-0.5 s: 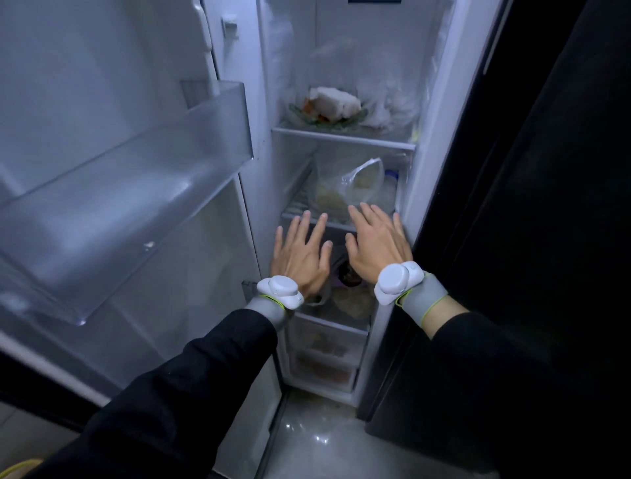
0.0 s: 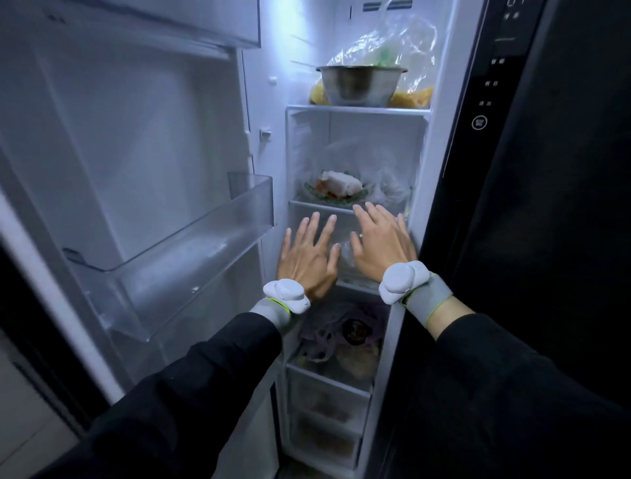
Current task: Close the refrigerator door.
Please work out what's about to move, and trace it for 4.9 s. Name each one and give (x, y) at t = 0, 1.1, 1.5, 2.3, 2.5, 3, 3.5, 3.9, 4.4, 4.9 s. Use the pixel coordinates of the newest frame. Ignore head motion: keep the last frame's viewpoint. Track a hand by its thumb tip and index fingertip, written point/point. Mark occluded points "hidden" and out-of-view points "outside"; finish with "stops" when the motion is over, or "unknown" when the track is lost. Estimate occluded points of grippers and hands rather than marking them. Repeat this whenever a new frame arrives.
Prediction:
dark gray refrigerator door with clear bins: (158, 237) (158, 237) (118, 237) (86, 218) (94, 215) (227, 201) (285, 191) (266, 182) (278, 168) (290, 163)
left hand: (334, 242)/(330, 211) (122, 164)/(102, 109) outside outside outside (102, 112)/(10, 1) (271, 113)/(209, 10) (350, 119)/(297, 22) (380, 131)/(359, 42) (368, 157)/(367, 97)
right hand: (354, 231)/(357, 205) (158, 168)/(162, 130) (64, 148)/(67, 117) (27, 103)/(53, 118) (75, 106)/(89, 136) (274, 113)/(280, 136) (375, 134)/(364, 114) (421, 144)/(405, 116) (437, 148)/(427, 112) (435, 154)/(441, 120)

